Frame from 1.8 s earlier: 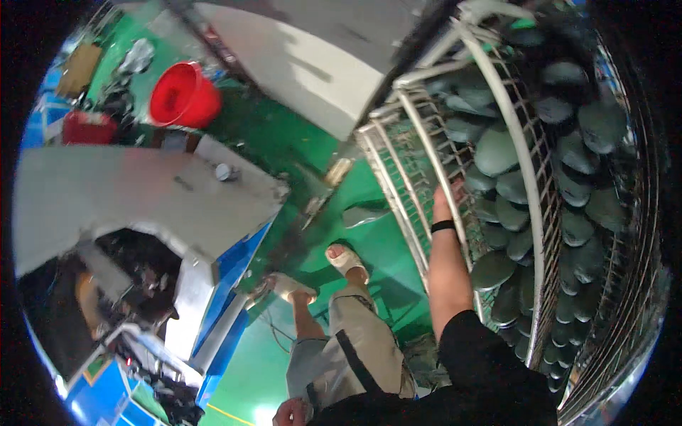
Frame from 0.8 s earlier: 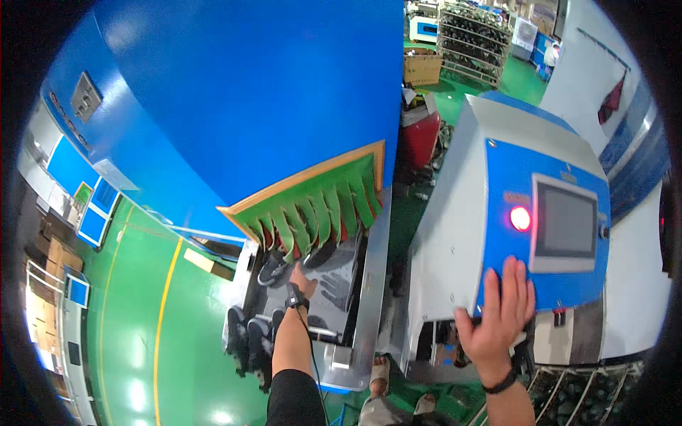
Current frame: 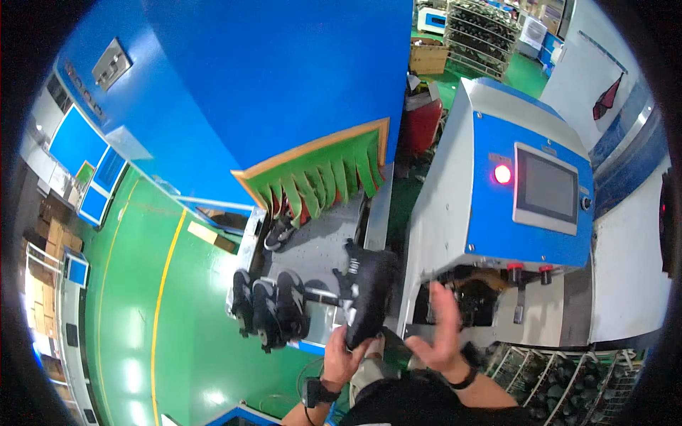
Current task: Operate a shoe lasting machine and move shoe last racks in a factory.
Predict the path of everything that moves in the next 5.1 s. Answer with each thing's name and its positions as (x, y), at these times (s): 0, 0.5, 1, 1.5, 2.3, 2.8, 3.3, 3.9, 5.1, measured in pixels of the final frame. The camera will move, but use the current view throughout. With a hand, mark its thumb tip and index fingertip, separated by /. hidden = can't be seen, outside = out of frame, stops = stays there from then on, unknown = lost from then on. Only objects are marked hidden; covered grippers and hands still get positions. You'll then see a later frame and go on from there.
black sneaker with white trim: (368, 290) (474, 358) (492, 377) (510, 356) (505, 315) (485, 373) (498, 379) (494, 322) (495, 315)
left hand: (369, 342)/(349, 325) (444, 346)/(422, 332) (466, 383)/(462, 379) (455, 375)/(450, 369) (397, 349)/(390, 348) (461, 359)/(454, 356) (459, 384)/(457, 376) (423, 362)/(419, 359) (492, 313)/(494, 292)
right hand: (412, 335)/(443, 291) (455, 375)/(496, 316) (480, 378)/(498, 340) (497, 346)/(515, 315) (462, 321)/(477, 284) (485, 359)/(491, 332) (492, 373)/(493, 350) (477, 324)/(492, 288) (453, 320)/(490, 309)

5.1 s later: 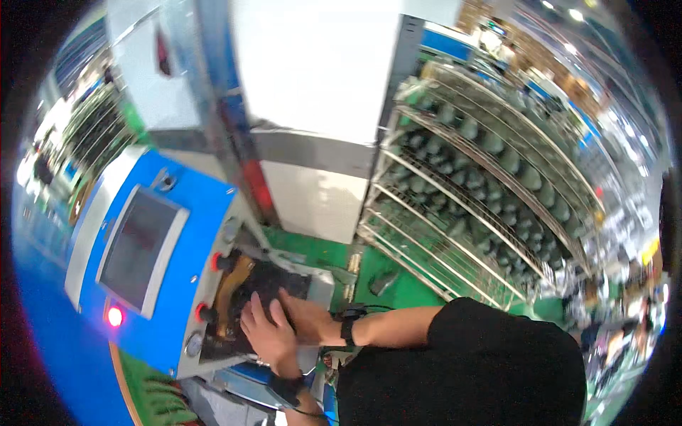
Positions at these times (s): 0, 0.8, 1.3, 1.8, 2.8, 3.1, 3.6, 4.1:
black sneaker with white trim: (275, 304) (291, 320) (327, 346) (344, 369) (371, 267) (353, 321) outside outside
gray-green shoe last: hidden hidden (285, 321) (286, 322) (421, 179) (443, 153) hidden hidden
left hand: (274, 304)/(255, 295) (266, 297)/(256, 301) (297, 352)/(301, 348) (325, 363)/(331, 358) (382, 278)/(359, 293) (358, 324)/(347, 335) outside outside
right hand: (284, 332)/(283, 288) (290, 333)/(279, 304) (342, 352)/(321, 334) (304, 348)/(294, 318) (457, 161)/(461, 162) (436, 162)/(451, 151) (221, 322)/(196, 310) (185, 339)/(169, 325)

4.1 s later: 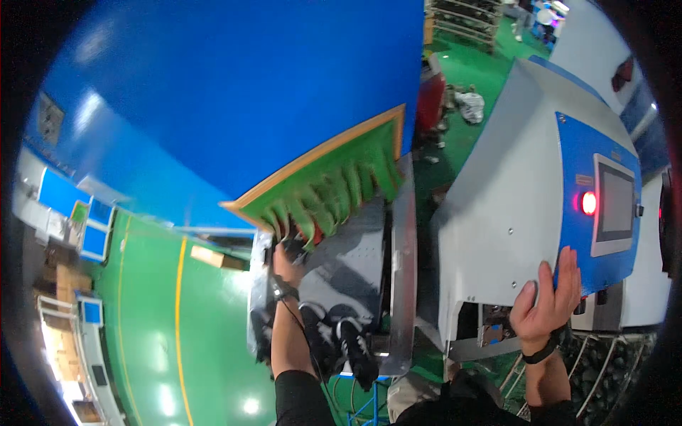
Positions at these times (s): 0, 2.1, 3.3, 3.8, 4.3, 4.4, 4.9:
black sneaker with white trim: (357, 349) (357, 349) hidden hidden (373, 340) (372, 337) outside
black sneaker with white trim: (293, 247) (523, 320) (472, 380) (478, 378) (343, 340) (343, 338) outside
gray-green shoe last: hidden hidden (561, 362) (583, 414) hidden hidden hidden
left hand: (302, 260)/(289, 244) (479, 349)/(481, 352) (475, 381)/(468, 378) (472, 387)/(467, 384) (376, 372)/(364, 364) (378, 368)/(366, 361) outside
right hand: (533, 284)/(543, 260) (516, 316)/(533, 286) (542, 388)/(558, 374) (584, 420)/(588, 423) (552, 362)/(554, 354) (539, 356)/(540, 345) (491, 350)/(487, 338)

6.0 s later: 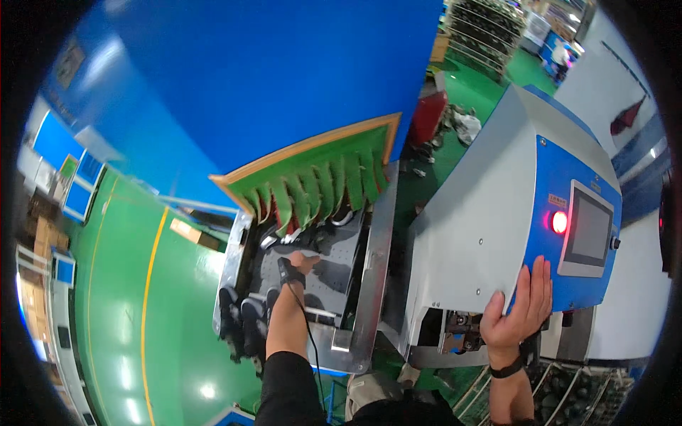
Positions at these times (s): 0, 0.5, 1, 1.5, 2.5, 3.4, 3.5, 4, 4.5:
black sneaker with white trim: (288, 239) (348, 236) (448, 377) (487, 413) (498, 346) (432, 408) (425, 397) (446, 414) (432, 417)
gray-green shoe last: hidden hidden hidden hidden hidden (479, 353) (486, 354) (485, 416) hidden
left hand: (325, 260)/(312, 257) (339, 245)/(343, 258) (371, 388)/(380, 410) (459, 410)/(455, 403) (445, 354)/(445, 363) (435, 392)/(435, 393) (424, 387)/(423, 387) (440, 416)/(434, 417) outside/(414, 419)
right hand: (507, 292)/(531, 265) (508, 291)/(534, 266) (453, 395)/(465, 333) (490, 395)/(475, 398) (495, 333)/(526, 312) (470, 377)/(474, 358) (481, 373)/(489, 352) (473, 420)/(479, 423) (486, 415)/(484, 416)

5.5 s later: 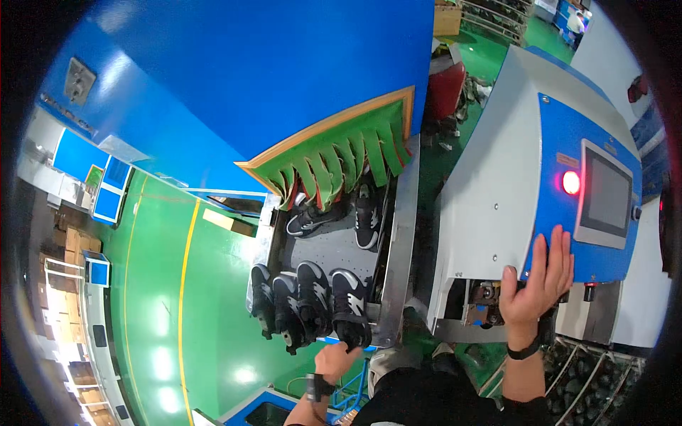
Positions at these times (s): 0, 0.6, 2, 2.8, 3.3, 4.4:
black sneaker with white trim: (367, 213) (358, 195) (540, 350) (521, 322) (524, 373) (530, 330)
left hand: (355, 346)/(344, 351) (354, 218)/(345, 211) (467, 362)/(461, 370) (450, 348)/(445, 354) (463, 356)/(456, 353) (459, 358)/(452, 355)
right hand: (512, 265)/(541, 233) (494, 273)/(524, 246) (525, 343)/(545, 308) (498, 308)/(529, 283) (502, 373)/(530, 340) (509, 320)/(529, 283)

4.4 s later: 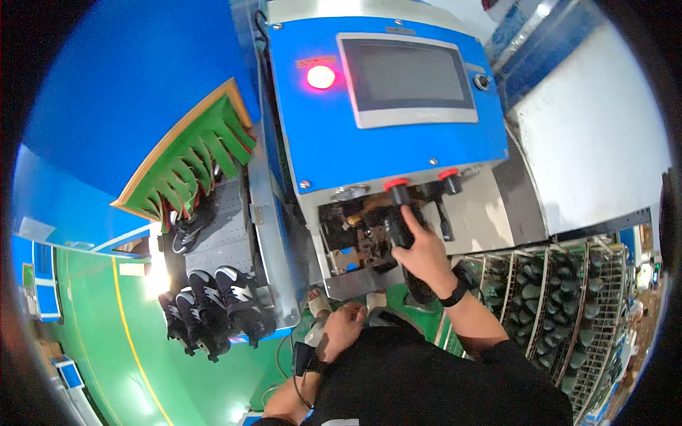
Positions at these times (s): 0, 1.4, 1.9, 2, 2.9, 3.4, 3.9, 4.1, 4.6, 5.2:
black sneaker with white trim: (409, 250) (420, 251) (398, 240) (399, 239) (372, 325) (430, 321) (375, 315) (290, 288) (260, 280) (260, 280)
gray-green shoe last: hidden hidden hidden hidden (391, 269) (537, 363) hidden hidden hidden hidden
left hand: (363, 307)/(359, 307) (359, 304)/(356, 303) (351, 300)/(349, 299) (350, 297)/(347, 297) (353, 312)/(358, 315) (415, 302)/(402, 304) (321, 331)/(320, 318) (287, 316)/(279, 311) (237, 283)/(232, 283) (203, 238)/(190, 233)
right hand: (398, 252)/(402, 207) (409, 258)/(427, 211) (389, 239)/(410, 201) (391, 239)/(414, 203) (392, 299)/(401, 269) (531, 359)/(541, 366) (540, 338)/(545, 339) (491, 285)/(492, 276) (323, 169)/(339, 120) (319, 190)/(339, 142)

